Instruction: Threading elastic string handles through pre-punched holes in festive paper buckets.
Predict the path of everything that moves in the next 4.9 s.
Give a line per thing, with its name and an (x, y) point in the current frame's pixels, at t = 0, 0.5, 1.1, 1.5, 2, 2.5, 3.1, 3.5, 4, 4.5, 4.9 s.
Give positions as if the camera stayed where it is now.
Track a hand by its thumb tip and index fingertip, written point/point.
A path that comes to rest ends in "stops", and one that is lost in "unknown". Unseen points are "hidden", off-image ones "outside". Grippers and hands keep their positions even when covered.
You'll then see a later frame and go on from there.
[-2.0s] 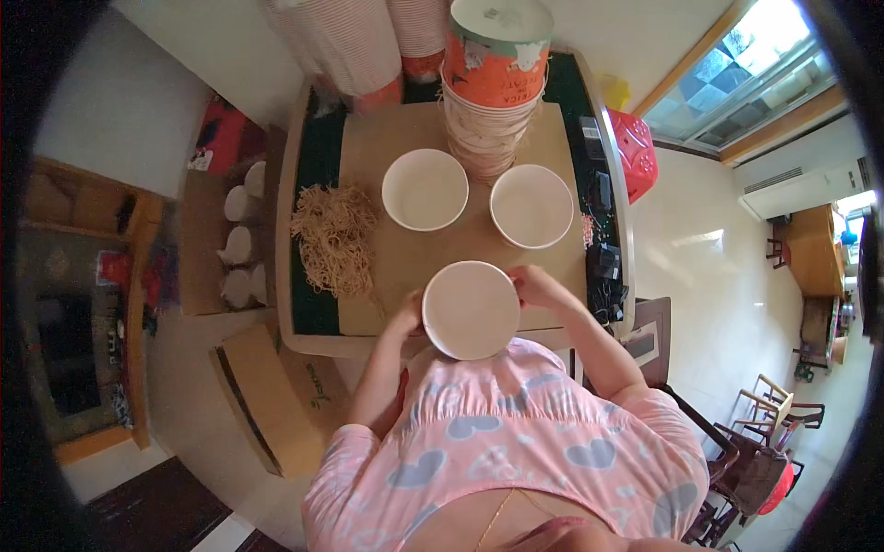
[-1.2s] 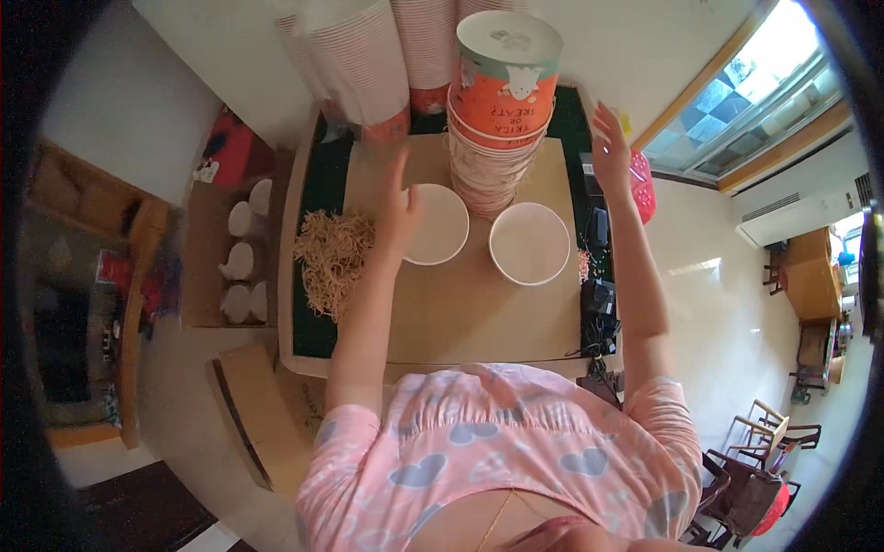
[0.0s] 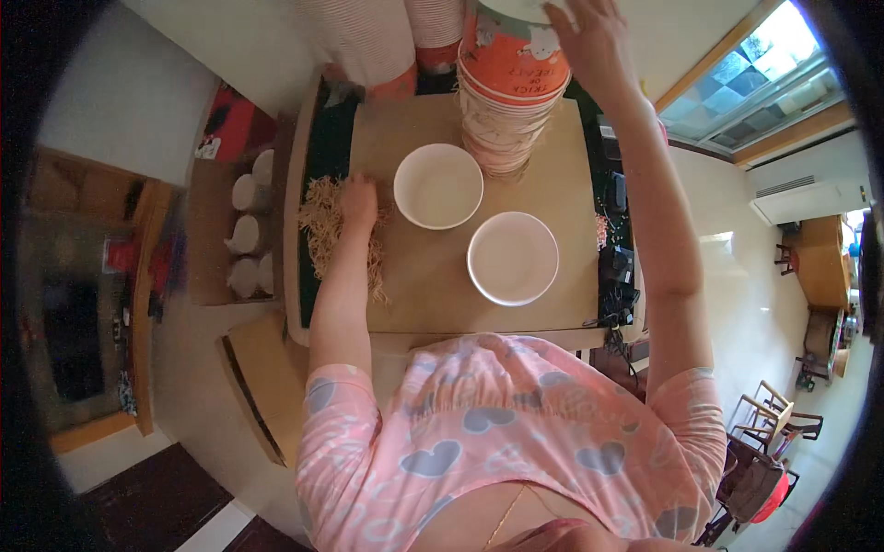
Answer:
orange paper bucket with white interior: (512, 258) (512, 258) (512, 258) (512, 258) (512, 258) (514, 255) (494, 272) stops
tan elastic string: hidden (334, 165) (474, 292) (481, 324) (518, 311) (552, 299) (521, 282) (522, 280) (524, 286) (528, 304) (527, 311)
left hand: (367, 182)/(365, 180) (324, 134)/(324, 136) (474, 300)/(471, 298) (491, 310)/(494, 294) (514, 299)/(514, 299) (538, 296)/(541, 276) (497, 271)/(499, 254) (503, 268)/(507, 255) (511, 270)/(515, 257) (515, 276)/(519, 257) (515, 278)/(518, 257)
right hand: (555, 5)/outside (536, 32)/(534, 17) (498, 264)/(487, 269) (512, 310)/(507, 309) (527, 304)/(530, 300) (564, 274)/(563, 276) (528, 284)/(528, 279) (524, 285)/(526, 279) (533, 275)/(535, 267) (539, 266)/(539, 262) (534, 266)/(537, 262)

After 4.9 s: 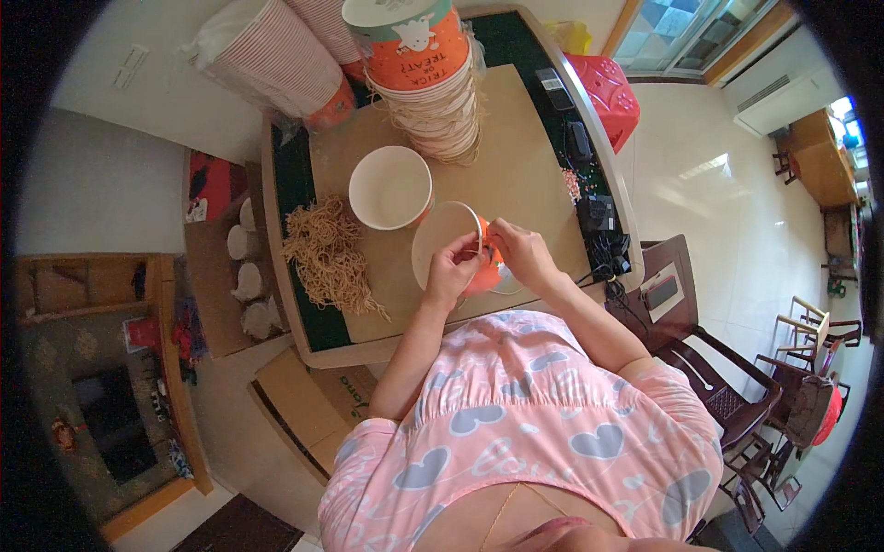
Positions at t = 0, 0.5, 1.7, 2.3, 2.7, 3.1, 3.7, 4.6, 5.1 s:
orange paper bucket with white interior: (457, 250) (454, 246) (454, 243) (459, 247) (461, 248) (459, 247) (460, 273) (462, 261) (464, 259)
tan elastic string: (501, 286) (493, 284) (501, 283) (489, 231) (496, 244) (494, 232) (491, 242) (498, 242) (503, 251)
left hand: (483, 257)/(481, 235) (480, 252)/(477, 232) (488, 234)/(487, 236) (472, 237)/(477, 240) (479, 242)/(482, 245) (479, 237)/(481, 242) (490, 255)/(489, 260) (492, 252)/(488, 260) (500, 247)/(501, 251)
right hand: (496, 240)/(498, 235) (496, 236)/(499, 231) (500, 235)/(502, 230) (492, 264)/(487, 255) (509, 239)/(510, 234) (505, 254)/(503, 247) (499, 259)/(497, 254) (503, 257)/(500, 252) (505, 264)/(503, 259)

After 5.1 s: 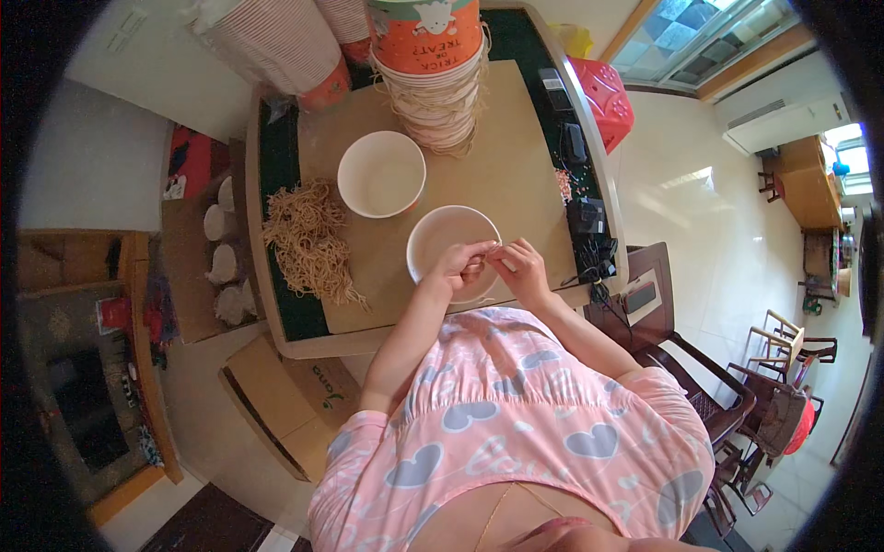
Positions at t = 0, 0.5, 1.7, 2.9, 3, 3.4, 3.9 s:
tan elastic string: (493, 247) (491, 237) (487, 239) (486, 235) (485, 235) (478, 235) (473, 234)
left hand: (490, 243)/(491, 247) (490, 240)/(488, 240) (485, 243)/(480, 242) (480, 241)/(481, 233) (478, 239)/(478, 234) (472, 233)/(473, 234) (467, 231)/(469, 234)
right hand: (495, 261)/(494, 256) (499, 240)/(501, 237) (493, 241)/(493, 238) (492, 239)/(490, 236) (491, 241)/(490, 237) (488, 243)/(489, 240) (482, 242)/(482, 236)

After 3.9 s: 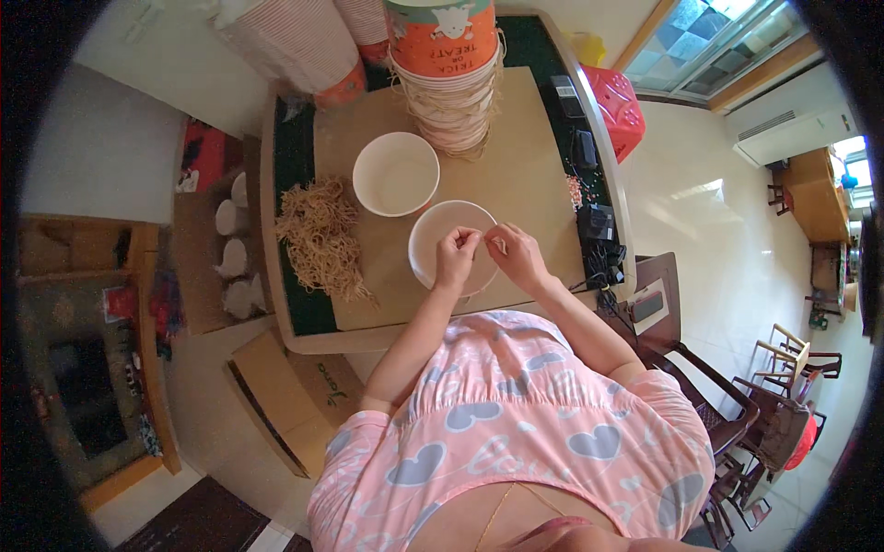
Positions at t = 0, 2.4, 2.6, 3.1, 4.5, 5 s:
orange paper bucket with white interior: (454, 247) (451, 242) (467, 248) (437, 254) (430, 261) (475, 224)
tan elastic string: (483, 236) (506, 263) (491, 248) hidden (404, 254) (452, 213)
left hand: (478, 233)/(479, 236) (510, 280)/(505, 287) (473, 259)/(478, 266) (395, 257)/(373, 241) (390, 286)/(389, 296) (447, 253)/(449, 266)
right hand: (492, 244)/(492, 238) (500, 251)/(498, 243) (510, 234)/(507, 226) (490, 274)/(480, 249) (521, 211)/(533, 192) (533, 216)/(548, 196)

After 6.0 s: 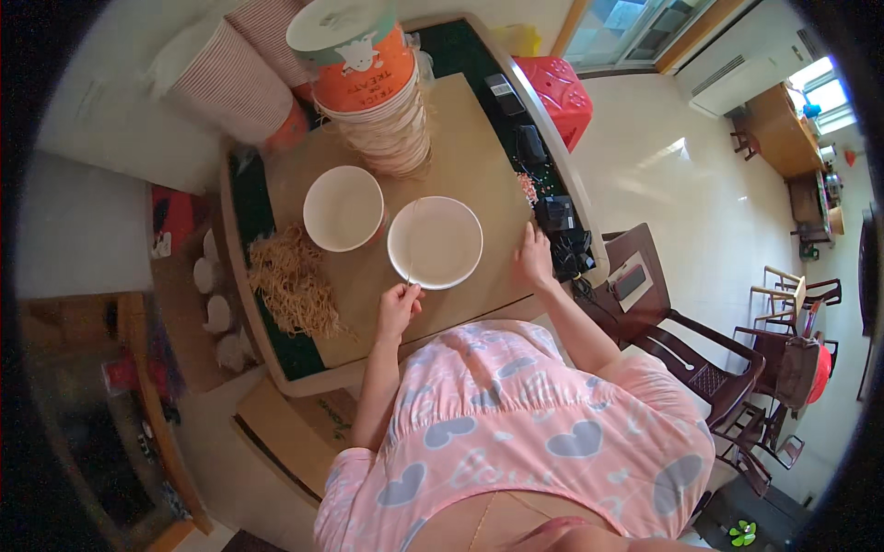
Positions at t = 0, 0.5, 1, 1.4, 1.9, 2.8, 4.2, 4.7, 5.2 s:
tan elastic string: (413, 241) (410, 241) (410, 241) (411, 235) (413, 229) (420, 217) (427, 297) (468, 240) (457, 207)
left hand: (417, 285)/(420, 298) (416, 286)/(420, 298) (415, 286)/(419, 296) (405, 265)/(413, 276) (404, 258)/(412, 265) (442, 288)/(439, 285) (463, 268)/(459, 258) (463, 259)/(458, 244) (466, 260)/(462, 242)
right hand: (516, 254)/(529, 224) (517, 249)/(535, 223) (505, 251)/(516, 224) (524, 275)/(544, 249) (507, 214)/(520, 194) (482, 265)/(478, 270) (473, 287)/(469, 291) (486, 242)/(486, 238) (514, 210)/(521, 210)

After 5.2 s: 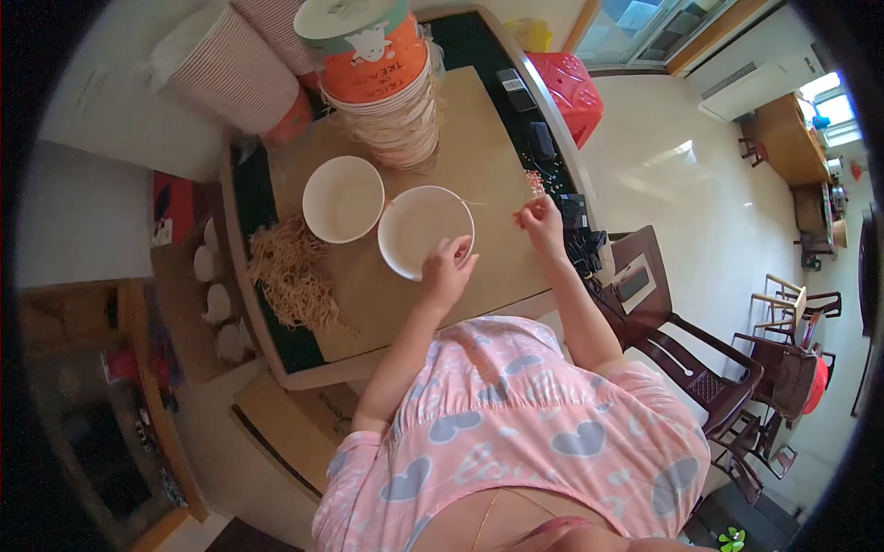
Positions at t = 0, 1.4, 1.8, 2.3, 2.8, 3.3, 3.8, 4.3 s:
orange paper bucket with white interior: (427, 233) (427, 232) (427, 232) (426, 229) (427, 237) (423, 245) (435, 253) (438, 262)
tan elastic string: (467, 203) (451, 269) (465, 272) (458, 250) (450, 255) (460, 255) (472, 253) (482, 240)
left hand: (473, 257)/(471, 239) (450, 275)/(453, 270) (459, 268)/(459, 272) (444, 256)/(446, 248) (441, 255)/(442, 246) (455, 260)/(458, 250) stops
right hand: (525, 208)/(531, 208) (462, 280)/(462, 280) (468, 279)/(472, 277) (466, 253)/(471, 252) (459, 257)/(462, 251) (465, 259)/(467, 252) (482, 247)/(482, 242) (482, 279)/(479, 263)

